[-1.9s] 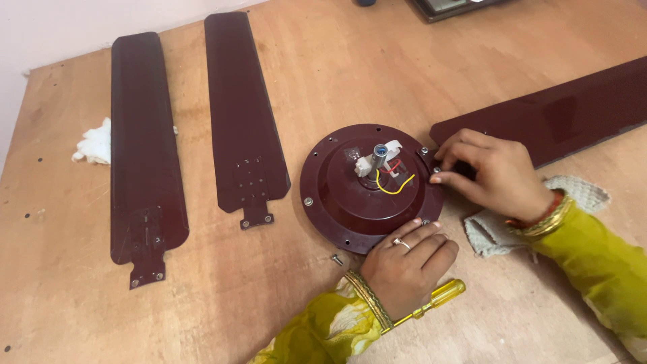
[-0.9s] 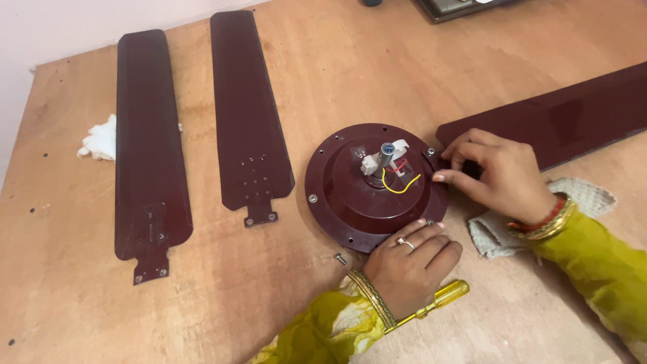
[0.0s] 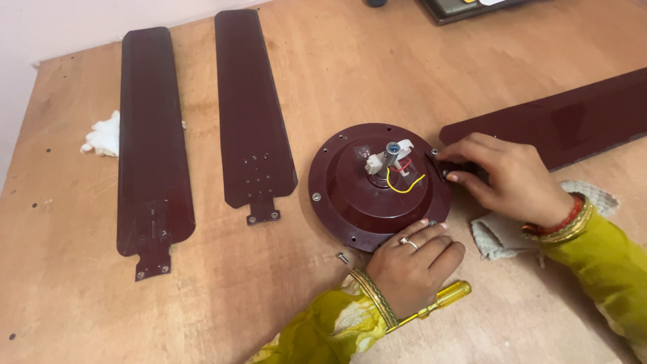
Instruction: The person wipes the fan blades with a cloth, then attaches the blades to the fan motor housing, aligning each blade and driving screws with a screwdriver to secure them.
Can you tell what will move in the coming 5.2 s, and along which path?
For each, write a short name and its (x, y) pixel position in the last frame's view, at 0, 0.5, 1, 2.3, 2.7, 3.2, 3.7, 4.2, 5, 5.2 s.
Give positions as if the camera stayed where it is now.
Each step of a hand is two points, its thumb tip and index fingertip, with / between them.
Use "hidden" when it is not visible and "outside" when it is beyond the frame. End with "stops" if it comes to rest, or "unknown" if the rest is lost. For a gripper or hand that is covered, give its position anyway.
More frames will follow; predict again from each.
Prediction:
right hand: (452, 178)/(446, 159) (452, 175)/(449, 165) (440, 155)/(441, 143) (443, 159)/(437, 147) (437, 161)/(445, 144) (442, 161)/(439, 140) (441, 160)/(438, 144) (441, 156)/(439, 139) (440, 162)/(439, 149) (446, 157)/(440, 142)

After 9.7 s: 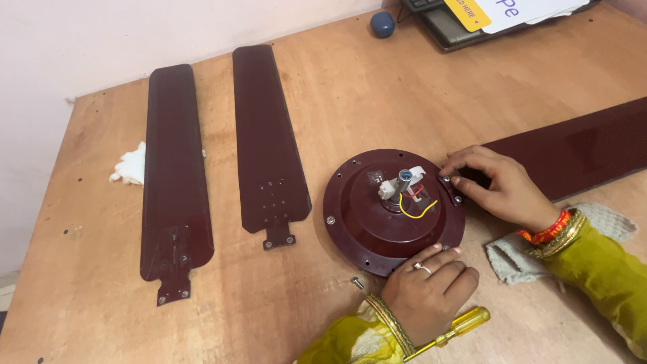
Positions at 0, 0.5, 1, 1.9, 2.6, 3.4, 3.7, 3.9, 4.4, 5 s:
yellow screwdriver: (454, 332) (454, 332) (454, 332) (454, 332) (454, 332) (456, 344) (506, 306) (514, 194) (524, 169) (528, 171)
left hand: (464, 294)/(470, 273) (466, 291)/(470, 274) (465, 292)/(468, 273) (476, 300)/(465, 277) (471, 298)/(470, 275) (424, 263)/(427, 237) (430, 269)/(431, 235) stops
right hand: (457, 182)/(447, 172) (456, 181)/(449, 163) (455, 178)/(451, 156) (455, 183)/(446, 173) (452, 183)/(447, 171) (470, 360)/(436, 320) (519, 306)/(504, 292) (517, 201)/(518, 185) (538, 159)/(536, 152) (533, 164)/(561, 147)

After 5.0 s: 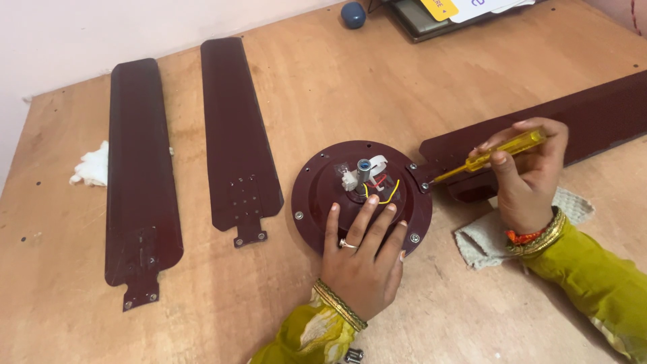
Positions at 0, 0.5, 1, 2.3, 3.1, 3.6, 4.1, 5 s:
yellow screwdriver: (491, 158) (490, 159) (487, 159) (470, 166) (468, 163) (467, 155) (472, 143) (469, 154)
right hand: (496, 150)/(521, 133) (493, 154)/(522, 131) (491, 154)/(519, 132) (465, 171)/(491, 137) (451, 164)/(485, 131) (451, 160)/(478, 126) (450, 149)/(489, 99) (444, 165)/(494, 114)

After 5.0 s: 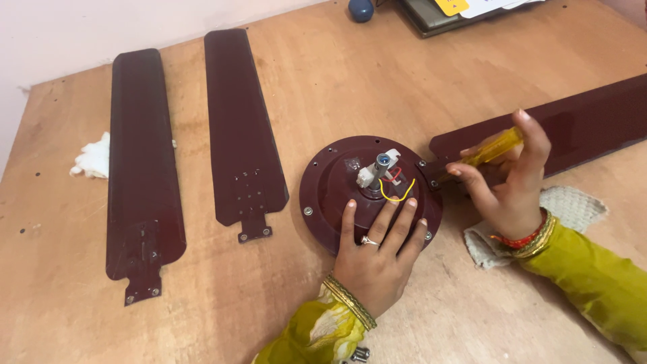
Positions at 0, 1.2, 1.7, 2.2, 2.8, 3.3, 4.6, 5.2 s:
yellow screwdriver: (485, 154) (491, 166) (494, 159) (491, 152) (478, 143) (479, 148) (482, 150) (491, 159)
right hand: (458, 164)/(515, 112) (471, 168)/(521, 134) (475, 161)/(532, 127) (466, 160)/(535, 114) (462, 155)/(498, 104) (456, 157)/(510, 110) (460, 162)/(509, 115) (468, 169)/(534, 134)

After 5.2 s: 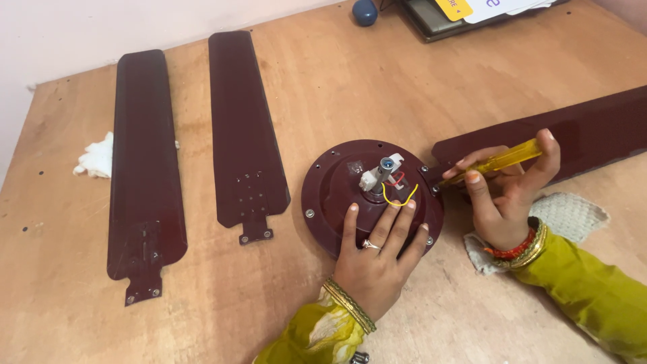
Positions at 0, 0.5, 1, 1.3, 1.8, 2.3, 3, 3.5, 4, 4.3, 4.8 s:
yellow screwdriver: (493, 164) (494, 163) (482, 157) (483, 155) (499, 157) (496, 161) (497, 164) (479, 168) (483, 164) (485, 167) (497, 167)
right hand: (470, 174)/(538, 140) (469, 172)/(532, 137) (466, 173)/(505, 127) (466, 168)/(512, 119) (479, 167)/(554, 129) (477, 171)/(547, 133) (481, 171)/(551, 134) (468, 180)/(509, 136) (462, 176)/(510, 135) (465, 178)/(520, 142) (476, 175)/(541, 143)

